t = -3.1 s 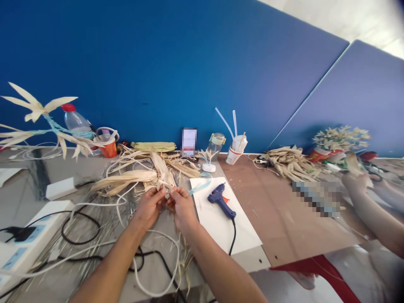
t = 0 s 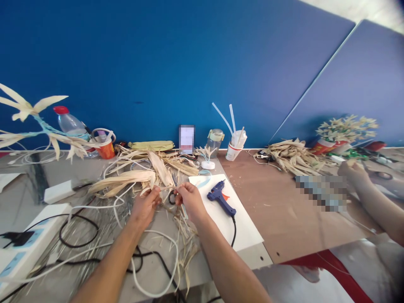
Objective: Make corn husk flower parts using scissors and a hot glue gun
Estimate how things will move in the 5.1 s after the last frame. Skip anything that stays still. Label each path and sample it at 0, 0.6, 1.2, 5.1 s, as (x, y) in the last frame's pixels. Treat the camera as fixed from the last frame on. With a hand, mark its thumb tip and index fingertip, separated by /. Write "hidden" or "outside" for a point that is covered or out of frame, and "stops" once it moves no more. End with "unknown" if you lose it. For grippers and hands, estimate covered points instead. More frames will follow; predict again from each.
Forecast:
black-handled scissors: (174, 195) (174, 195) (174, 195) (172, 184)
left hand: (163, 187)/(156, 195) (167, 190)/(163, 196) (173, 196)/(169, 199) (161, 187)/(161, 190)
right hand: (177, 188)/(178, 191) (173, 188)/(174, 192) (176, 188)/(176, 194) (168, 188)/(169, 182)

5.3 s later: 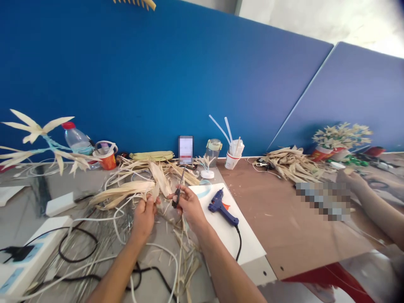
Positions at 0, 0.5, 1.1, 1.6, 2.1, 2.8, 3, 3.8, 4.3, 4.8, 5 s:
black-handled scissors: (179, 190) (162, 210) (158, 212) (157, 212) (158, 212) (160, 211) (175, 199) (185, 191) (191, 188) (177, 197) (176, 198)
small corn husk piece: (155, 194) (154, 195) (154, 196) (153, 196) (154, 196) (155, 197) (160, 202) (173, 201) (174, 197) (163, 200) (162, 204)
left hand: (157, 196)/(157, 202) (152, 195)/(152, 203) (156, 197)/(156, 202) (155, 195)/(152, 204) (155, 195)/(152, 204) (154, 195)/(154, 201) (157, 196)/(160, 200) (171, 205)/(168, 213) (164, 199)/(165, 202) (158, 195)/(155, 197) (157, 195)/(154, 197)
right hand: (171, 196)/(174, 188) (159, 212)/(158, 203) (155, 214)/(156, 208) (156, 216)/(154, 209) (158, 216)/(155, 205) (159, 212)/(157, 203) (168, 200)/(173, 190) (178, 192)/(183, 184) (184, 188)/(189, 182) (171, 198)/(175, 189) (168, 201)/(174, 190)

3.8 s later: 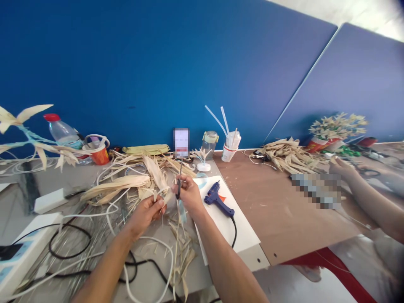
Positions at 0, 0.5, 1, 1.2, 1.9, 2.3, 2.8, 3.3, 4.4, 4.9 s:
black-handled scissors: (179, 184) (185, 182) (171, 190) (170, 192) (171, 190) (170, 190) (181, 182) (180, 183) (175, 186) (176, 185)
small corn husk piece: (167, 194) (168, 191) (157, 194) (156, 199) (157, 197) (160, 194) (160, 196) (169, 193) (165, 194) (163, 195)
left hand: (165, 199)/(162, 207) (157, 193)/(159, 196) (151, 189)/(148, 192) (150, 189)/(147, 191) (149, 189)/(148, 189) (156, 192)/(156, 193) (156, 191)/(153, 198) (161, 195)/(160, 192) (164, 196)/(160, 198) (160, 194)/(157, 196)
right hand: (172, 186)/(177, 178) (179, 182)/(184, 176) (164, 192)/(169, 183) (162, 195)/(168, 183) (164, 193)/(169, 184) (162, 194)/(167, 185) (174, 185)/(179, 178) (172, 186)/(178, 180) (170, 189)/(174, 181) (168, 190)/(174, 178)

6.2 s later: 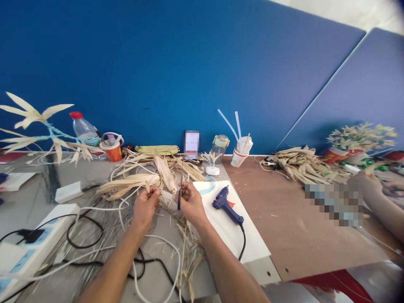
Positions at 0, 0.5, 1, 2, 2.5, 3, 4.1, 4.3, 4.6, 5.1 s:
black-handled scissors: (180, 194) (182, 206) (179, 209) (177, 198) (185, 187) (182, 189) (182, 207) stops
small corn husk piece: (167, 199) (157, 196) (159, 198) (170, 197) (175, 197) (171, 194) (159, 196) stops
left hand: (162, 189)/(158, 191) (151, 185)/(147, 187) (153, 187)/(150, 188) (170, 196)/(167, 193) (176, 198)/(174, 197) (168, 191)/(163, 193) (153, 187)/(151, 189) stops
right hand: (175, 196)/(178, 185) (178, 212)/(177, 207) (178, 214)/(176, 213) (170, 206)/(173, 195) (178, 190)/(183, 182) (175, 191)/(180, 183) (181, 212)/(180, 213) (180, 213)/(178, 213) (180, 213)/(176, 211) (180, 213)/(177, 209)

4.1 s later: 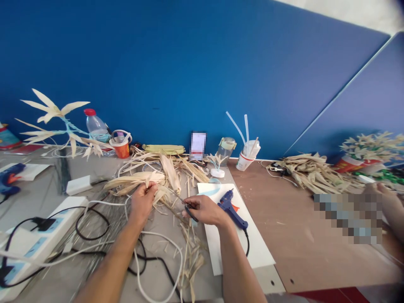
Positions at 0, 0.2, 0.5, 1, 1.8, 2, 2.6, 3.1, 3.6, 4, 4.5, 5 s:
black-handled scissors: (186, 207) (186, 208) (186, 207) (186, 206) (187, 211) (187, 211) (186, 213) (186, 213) (186, 214) (186, 214) (188, 195) (186, 192)
small corn husk piece: (163, 194) (164, 194) (164, 195) (163, 194) (161, 193) (161, 193) (162, 194) (163, 194) (164, 195) (164, 196) (160, 191) (172, 192)
left hand: (158, 185)/(157, 187) (158, 186)/(158, 186) (159, 186)/(158, 187) (158, 185)/(157, 186) (158, 186)/(158, 186) (159, 187)/(160, 188) (161, 188)/(162, 190) (162, 189)/(162, 191) (162, 189)/(162, 191) (162, 189)/(162, 191) (158, 185)/(155, 185) (170, 190)/(166, 191)
right hand: (185, 212)/(184, 213) (184, 213)/(182, 212) (184, 213)/(180, 210) (184, 212)/(181, 208) (186, 219)/(184, 218) (187, 219)/(185, 218) (186, 219)/(184, 219) (187, 220)/(184, 220) (188, 220)/(185, 220) (189, 222)/(185, 221) (188, 204)/(188, 196) (184, 198)/(188, 186)

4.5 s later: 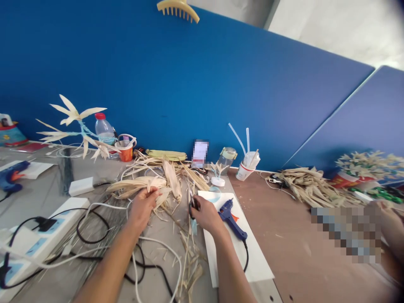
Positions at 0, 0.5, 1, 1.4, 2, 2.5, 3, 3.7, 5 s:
small corn husk piece: (163, 196) (175, 197) (179, 201) (182, 196) stops
left hand: (162, 190)/(158, 190) (173, 196)/(169, 196) (178, 199)/(174, 201) (174, 195)/(180, 195) (179, 198)/(178, 198) (181, 203)/(182, 201) (181, 203)/(183, 199) (179, 199)/(178, 198) (180, 200)/(179, 197)
right hand: (189, 211)/(189, 203) (186, 205)/(190, 193) (183, 201)/(182, 194) (191, 196)/(190, 197) (185, 199)/(181, 200) (186, 199)/(181, 200) (187, 197)/(182, 200) (187, 199)/(190, 190) (181, 203)/(181, 201)

